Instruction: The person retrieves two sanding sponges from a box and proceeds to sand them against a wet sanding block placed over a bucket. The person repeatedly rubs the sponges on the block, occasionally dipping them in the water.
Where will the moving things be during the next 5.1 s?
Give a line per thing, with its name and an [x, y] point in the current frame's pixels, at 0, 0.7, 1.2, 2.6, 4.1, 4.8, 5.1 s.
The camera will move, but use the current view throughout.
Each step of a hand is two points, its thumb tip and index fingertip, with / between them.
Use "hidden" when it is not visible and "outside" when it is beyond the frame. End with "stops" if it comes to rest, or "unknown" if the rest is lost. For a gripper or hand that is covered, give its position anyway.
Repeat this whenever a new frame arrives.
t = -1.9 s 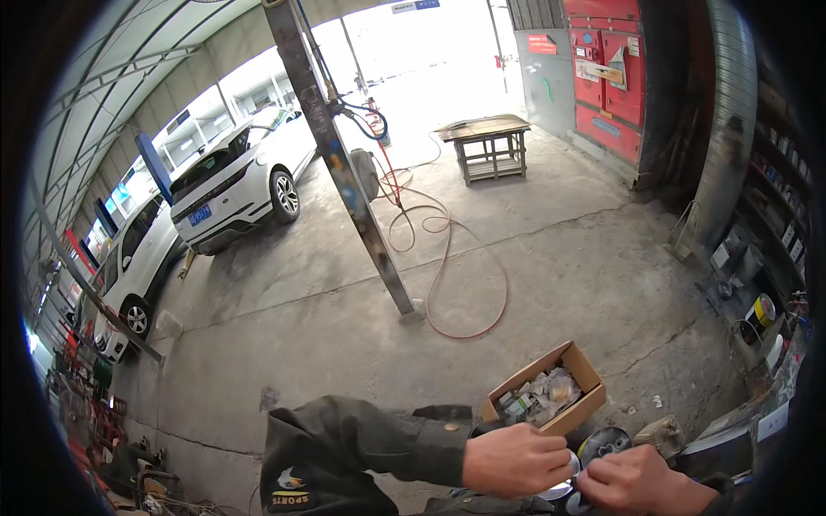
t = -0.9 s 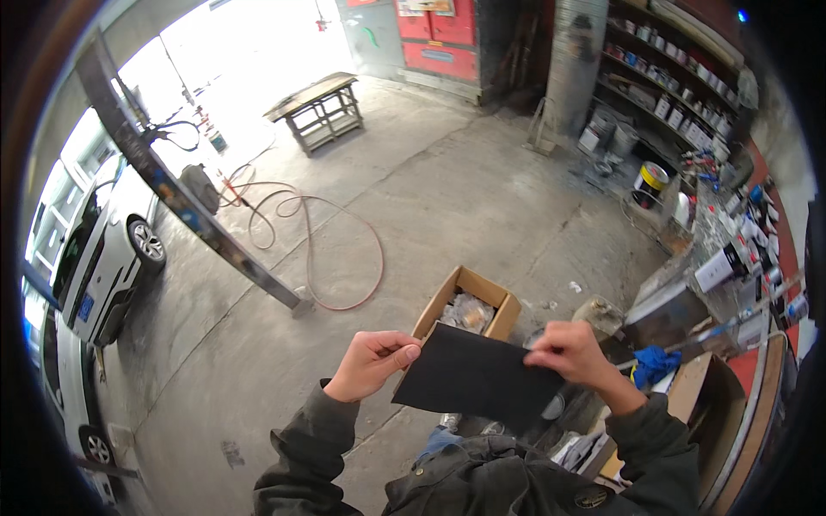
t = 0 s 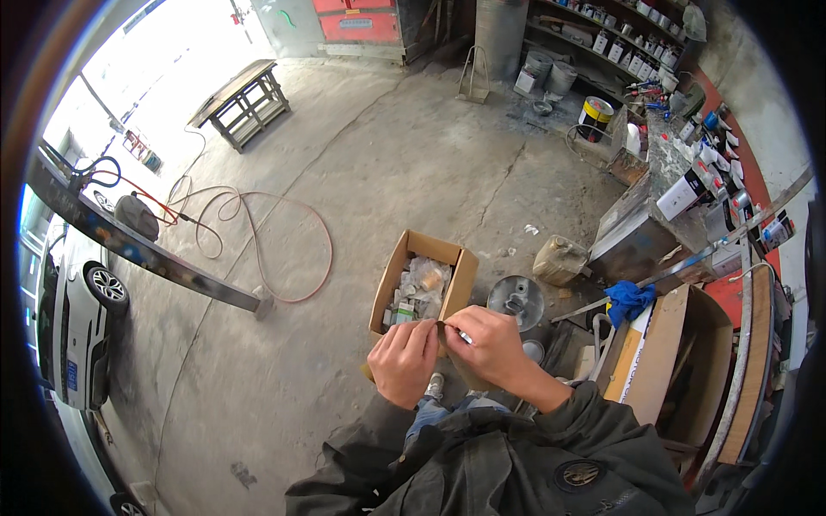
black sandpaper sheet with yellow backing: [445, 346] [460, 359] [458, 350] [437, 311] [404, 301] [292, 323] [251, 285]
yellow-backed sandpaper half sheet: hidden hidden hidden [528, 321] [678, 379] hidden hidden
left hand: [432, 330]/[429, 326] [446, 330]/[445, 325] [441, 314]/[435, 314] [403, 292]/[406, 290] [370, 287]/[379, 284] [243, 333]/[261, 322] [221, 294]/[227, 289]
right hand: [450, 331]/[451, 325] [458, 326]/[458, 324] [458, 327]/[459, 322] [560, 306]/[556, 305] [687, 403]/[678, 398] [324, 331]/[325, 324] [269, 273]/[272, 267]

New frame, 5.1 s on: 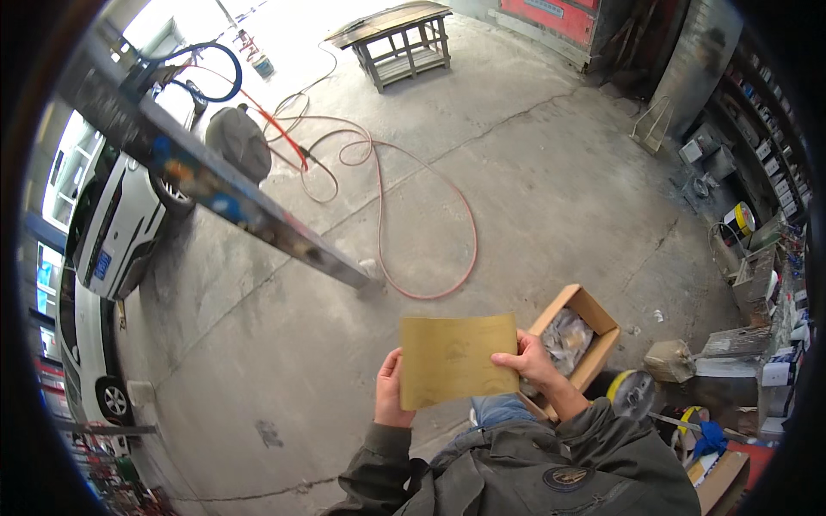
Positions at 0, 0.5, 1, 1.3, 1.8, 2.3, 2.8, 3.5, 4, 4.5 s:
black sandpaper sheet with yellow backing: [458, 359] [493, 157] [419, 53] [363, 36] [309, 40] [276, 42] [262, 35] [257, 28] [253, 27] [252, 22]
left hand: [402, 357]/[408, 345] [476, 153]/[479, 161] [414, 51]/[413, 54] [365, 35]/[361, 41] [312, 41]/[305, 46] [274, 40]/[273, 44] [263, 37]/[261, 40] [257, 28]/[258, 29] [251, 28]/[253, 28] [249, 24]/[251, 25]
right hand: [493, 355]/[490, 338] [511, 150]/[509, 152] [425, 47]/[422, 52] [359, 32]/[357, 34] [304, 36]/[303, 41] [276, 41]/[275, 47] [259, 33]/[259, 36] [257, 26]/[257, 29] [253, 25]/[253, 27] [251, 21]/[251, 23]

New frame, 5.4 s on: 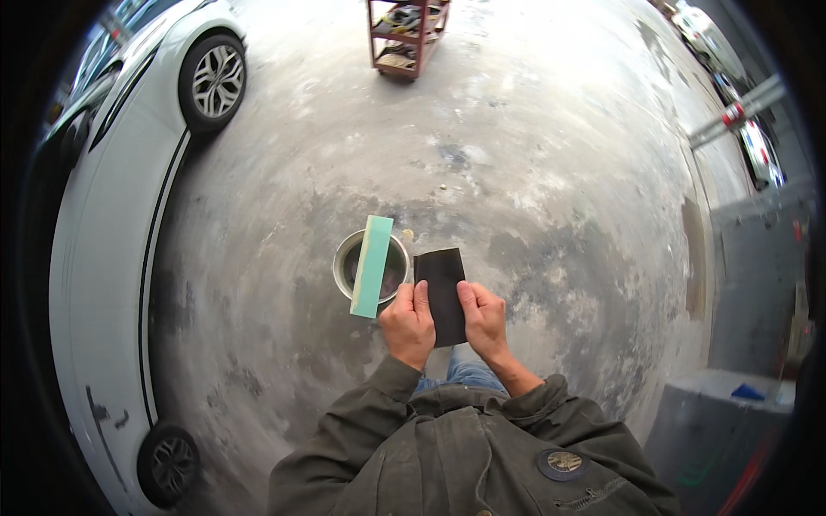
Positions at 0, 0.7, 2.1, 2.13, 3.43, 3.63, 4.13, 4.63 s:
black sandpaper sheet with yellow backing: [440, 295] [466, 289] [347, 311] [348, 314] [389, 291] [401, 283] [437, 314] [412, 291]
left hand: [424, 281]/[419, 298] [436, 265]/[440, 287] [320, 324]/[337, 333] [316, 324]/[334, 334] [350, 296]/[365, 309] [403, 313]/[414, 323] [428, 322]/[432, 332] [381, 299]/[357, 290]
right hand: [461, 283]/[464, 300] [463, 244]/[474, 263] [358, 294]/[382, 297] [359, 297]/[384, 299] [395, 268]/[416, 282] [405, 264]/[423, 277] [449, 308]/[425, 297] [415, 285]/[402, 281]

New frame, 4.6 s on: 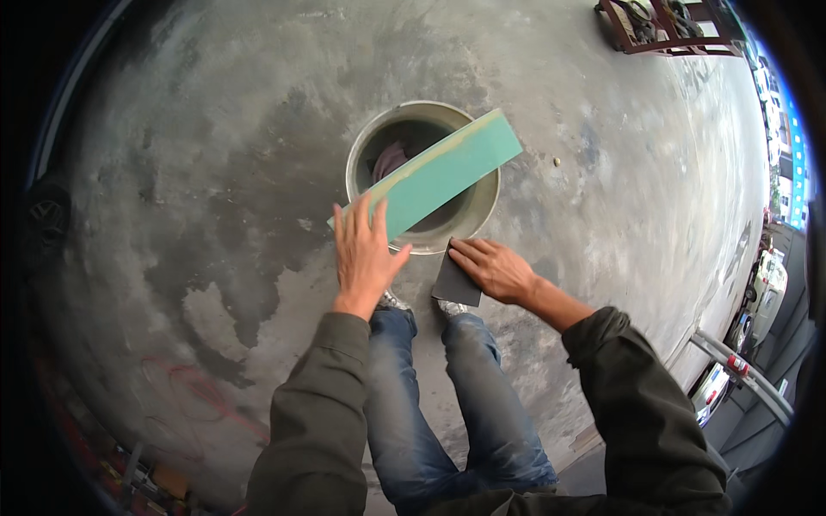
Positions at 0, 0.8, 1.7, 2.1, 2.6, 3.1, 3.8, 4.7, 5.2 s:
black sandpaper sheet with yellow backing: [458, 276] hidden [383, 160] [352, 203] [396, 111] [339, 194] [373, 138] [372, 141] [402, 89]
long green sanding block: [429, 179] [396, 166] [383, 149] [385, 142] [377, 154] [382, 143] stops
left hand: [404, 247]/[381, 201] [375, 218]/[330, 186] [314, 202]/[313, 196] [323, 198]/[322, 191] stops
right hand: [471, 273]/[456, 248] [428, 199]/[428, 196] [400, 156]/[383, 127] [377, 186]/[356, 147] [400, 136]/[390, 101] [359, 192]/[353, 137] [400, 138]/[380, 107] [382, 151]/[371, 119] [392, 120]/[405, 72]

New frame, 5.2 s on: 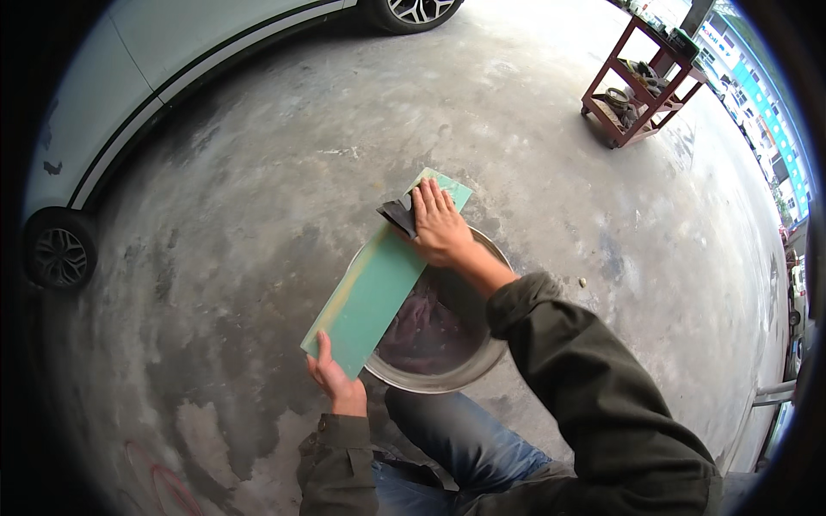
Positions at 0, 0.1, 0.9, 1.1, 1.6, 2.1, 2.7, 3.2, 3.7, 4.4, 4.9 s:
black sandpaper sheet with yellow backing: [403, 214] [363, 273] [400, 280] [408, 281] [413, 221] [356, 315] [359, 295] [403, 247] [359, 297] [362, 277] [346, 307]
right hand: [395, 249]/[404, 197] [379, 280]/[379, 233] [414, 290]/[410, 250] [429, 276]/[429, 236] [420, 243]/[421, 201] [387, 298]/[366, 262] [382, 303]/[360, 266] [418, 265]/[397, 229] [382, 301]/[358, 266] [373, 294]/[376, 236] [357, 319]/[345, 262]

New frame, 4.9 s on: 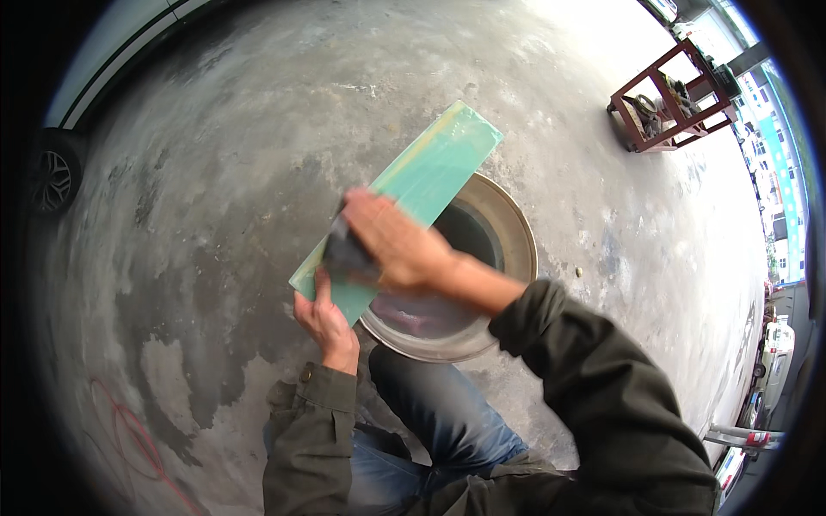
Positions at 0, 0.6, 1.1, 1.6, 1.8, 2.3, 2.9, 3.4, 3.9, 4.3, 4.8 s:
black sandpaper sheet with yellow backing: [348, 249] [414, 182] [355, 242] [369, 212] [354, 224] [380, 189] [364, 225] [369, 191] [385, 171] [354, 225] [366, 183]
long green sanding block: [399, 209] [391, 216] [366, 247] [366, 248] [362, 253] [367, 263] [375, 270] [367, 279] [370, 277] [364, 276] [371, 274]
left hand: [315, 269]/[315, 261] [320, 265]/[322, 258] [305, 328]/[304, 313] [317, 329]/[310, 312] [318, 331]/[311, 316] [326, 351]/[318, 332] [336, 369]/[326, 349] [327, 370]/[316, 351] [328, 374]/[317, 355] [328, 368]/[316, 350] [332, 368]/[322, 349]
right hand: [358, 264]/[356, 198] [419, 197]/[439, 151] [374, 266]/[366, 210] [387, 225]/[373, 183] [387, 211]/[380, 172] [393, 216]/[389, 161] [362, 250]/[366, 182] [392, 199]/[388, 154] [396, 199]/[390, 153] [382, 219]/[377, 171] [393, 206]/[394, 160]

